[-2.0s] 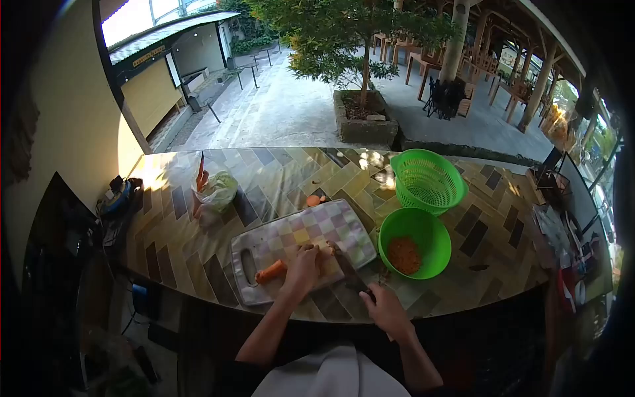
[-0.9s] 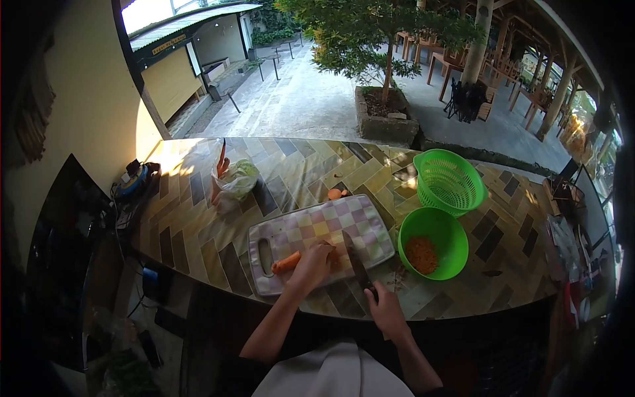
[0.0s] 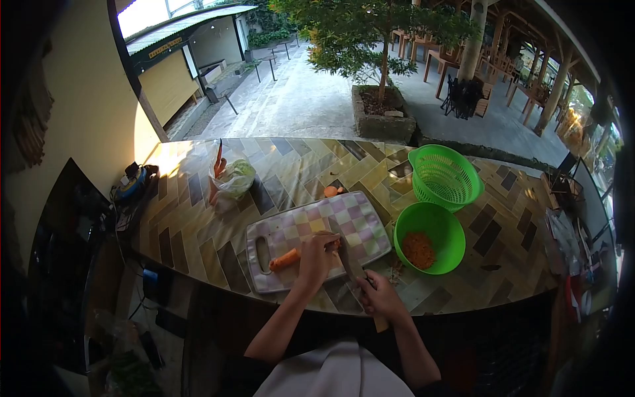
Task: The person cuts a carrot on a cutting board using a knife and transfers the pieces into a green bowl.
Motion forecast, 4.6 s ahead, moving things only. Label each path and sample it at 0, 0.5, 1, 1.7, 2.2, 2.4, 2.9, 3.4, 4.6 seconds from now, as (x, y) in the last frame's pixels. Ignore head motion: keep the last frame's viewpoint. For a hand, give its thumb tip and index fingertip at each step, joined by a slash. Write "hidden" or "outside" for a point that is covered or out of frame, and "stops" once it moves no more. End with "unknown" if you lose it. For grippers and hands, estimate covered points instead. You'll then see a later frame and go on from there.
kitchen knife: (352, 266) (440, 244) (457, 252) (386, 282) (361, 274) (359, 271) (351, 279) (400, 260) (424, 247)
bunch of diced carrot: (335, 245) (425, 231) (418, 248) stops
left hand: (335, 246)/(338, 234) (424, 231)/(428, 222) (440, 259)/(445, 252) (329, 264)/(326, 251) (319, 260)/(322, 249) (317, 260)/(322, 245) (322, 257)/(326, 248) (381, 225)/(383, 217) (394, 236)/(400, 227)
right hand: (356, 279)/(357, 285) (442, 274)/(442, 276) (456, 282)/(458, 285) (398, 299)/(399, 307) (376, 293)/(379, 298) (375, 293)/(377, 296) (362, 293)/(362, 303) (413, 283)/(409, 293) (434, 282)/(437, 288)

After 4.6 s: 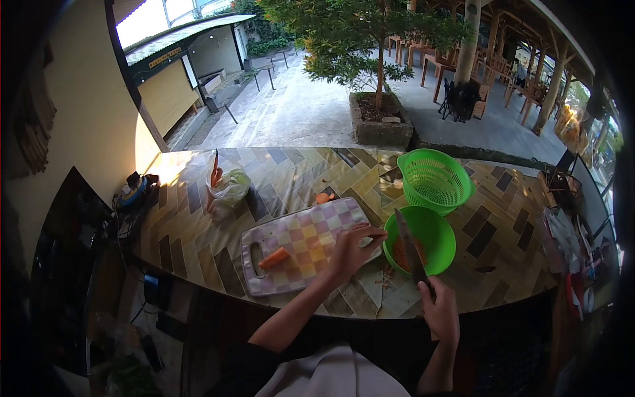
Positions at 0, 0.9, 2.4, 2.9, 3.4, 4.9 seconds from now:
kitchen knife: (411, 250) (321, 241) (312, 239) (313, 248) (317, 247) (308, 250)
thick carrot piece: (273, 259) (304, 243) (299, 243) (300, 242) (300, 242) (292, 243)
left hand: (380, 239)/(385, 230) (298, 247)/(305, 233) (297, 249)/(304, 233) (296, 251)/(302, 233) (295, 253)/(302, 235) (292, 252)/(299, 238)
right hand: (420, 284)/(425, 290) (330, 265)/(338, 270) (315, 260)/(325, 264) (315, 268)/(325, 272) (319, 270)/(329, 273) (315, 275)/(325, 278)

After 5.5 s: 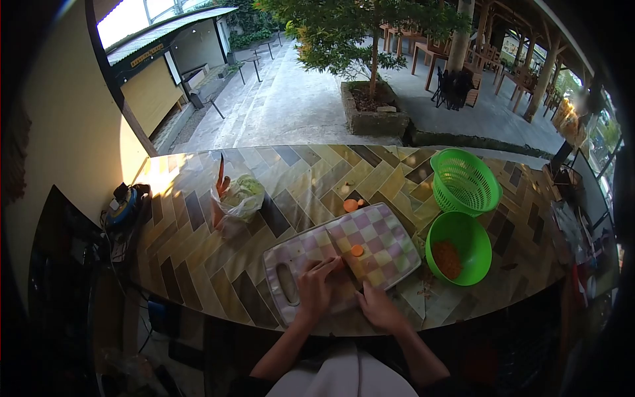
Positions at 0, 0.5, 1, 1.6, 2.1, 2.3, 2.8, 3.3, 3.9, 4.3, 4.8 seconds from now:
kitchen knife: (349, 271) (348, 267) (346, 269) (347, 271) (362, 265) (361, 269) (376, 275) (378, 276) (376, 276) (369, 282) (366, 278)
thick carrot piece: (333, 266) (329, 267) (327, 265) (330, 267) (325, 266) (319, 259) (324, 268) stops
bunch of thin carrot slices: (357, 250) (357, 250) (357, 250) (357, 250) (357, 250) (357, 250) (365, 265) (354, 262) (342, 274) (349, 267) (350, 267)
left hand: (327, 278)/(338, 258) (329, 274)/(337, 258) (328, 273)/(336, 256) (326, 277)/(337, 257) (323, 274)/(337, 257) (320, 264)/(333, 248) (363, 272)/(364, 251) (358, 262)/(359, 254) (347, 280)/(347, 271) (352, 271)/(355, 266) (354, 271)/(355, 265)
right hand: (355, 292)/(363, 291) (357, 296)/(367, 298) (352, 296)/(361, 297) (353, 299)/(360, 298) (368, 290)/(376, 291) (371, 298)/(380, 294) (383, 301)/(393, 291) (387, 307)/(398, 300) (386, 301)/(393, 307) (380, 310)/(386, 315) (372, 311)/(380, 312)

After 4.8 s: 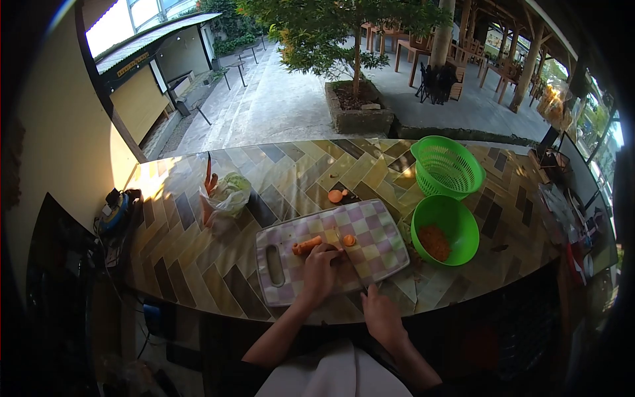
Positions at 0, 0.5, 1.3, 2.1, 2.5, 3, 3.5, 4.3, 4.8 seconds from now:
kitchen knife: (353, 264) (351, 263) (348, 262) (346, 261) (343, 253) stops
right hand: (361, 296)/(370, 297) (360, 290)/(368, 290) (355, 288)/(364, 288) (350, 284)/(359, 285) (347, 274)/(357, 275) (346, 278)/(357, 279) (346, 283)/(357, 283) (347, 284)/(357, 286) (346, 279)/(356, 280)

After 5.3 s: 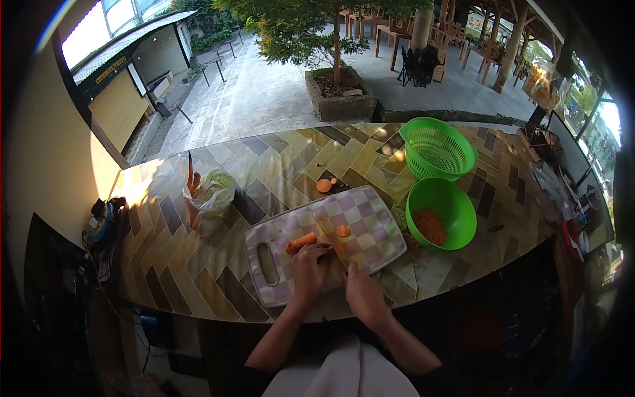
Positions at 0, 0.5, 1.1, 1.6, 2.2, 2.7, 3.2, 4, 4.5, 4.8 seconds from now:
kitchen knife: (335, 250) (335, 250) (335, 247) (331, 248) (333, 249) (342, 248) (365, 269) (363, 258) (363, 266) (361, 273)
bunch of thin carrot slices: (330, 254) (330, 255) (331, 255) (331, 255) (333, 254) (340, 253) stops
left hand: (328, 255)/(329, 248) (330, 256)/(330, 249) (330, 255)/(329, 250) (327, 256)/(328, 252) (327, 256)/(326, 252) (330, 260)/(327, 252) (355, 266)/(362, 257) (327, 267)/(334, 259) (350, 262)/(354, 253) (351, 263)/(355, 262)
right hand: (343, 275)/(352, 275) (343, 276)/(353, 278) (344, 274)/(354, 274) (339, 271)/(348, 272) (338, 275)/(348, 275) (358, 280)/(370, 272) (375, 293)/(384, 279) (378, 290)/(391, 282) (377, 291)/(386, 281) (374, 297)/(384, 287)

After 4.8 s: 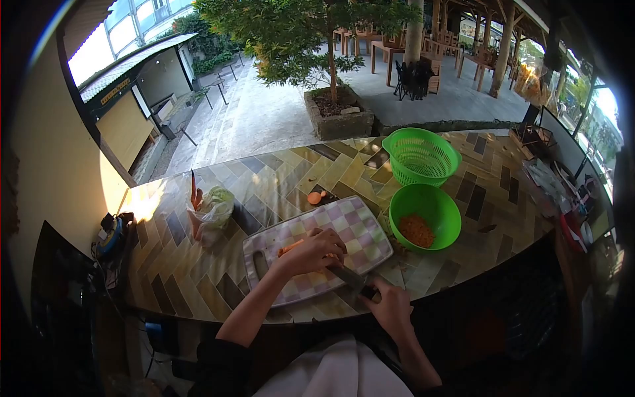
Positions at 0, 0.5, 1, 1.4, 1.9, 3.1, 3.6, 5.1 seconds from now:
kitchen knife: (347, 275) (344, 264) (354, 265) (365, 261) (357, 256) (344, 274) stops
bunch of thin carrot slices: (328, 260) (313, 266) stops
left hand: (337, 266)/(341, 265) (313, 273)/(318, 267) (337, 253)/(339, 247) (343, 219)/(346, 215) (316, 232)/(317, 226) (308, 273)/(316, 266) (315, 274)/(316, 265) (313, 273)/(316, 263)
right hand: (360, 298)/(370, 288) (364, 292)/(375, 282) (371, 290)/(382, 279) (382, 290)/(394, 281) (371, 288)/(379, 288) (361, 298)/(370, 301) (357, 300)/(366, 299) (362, 297)/(371, 295)

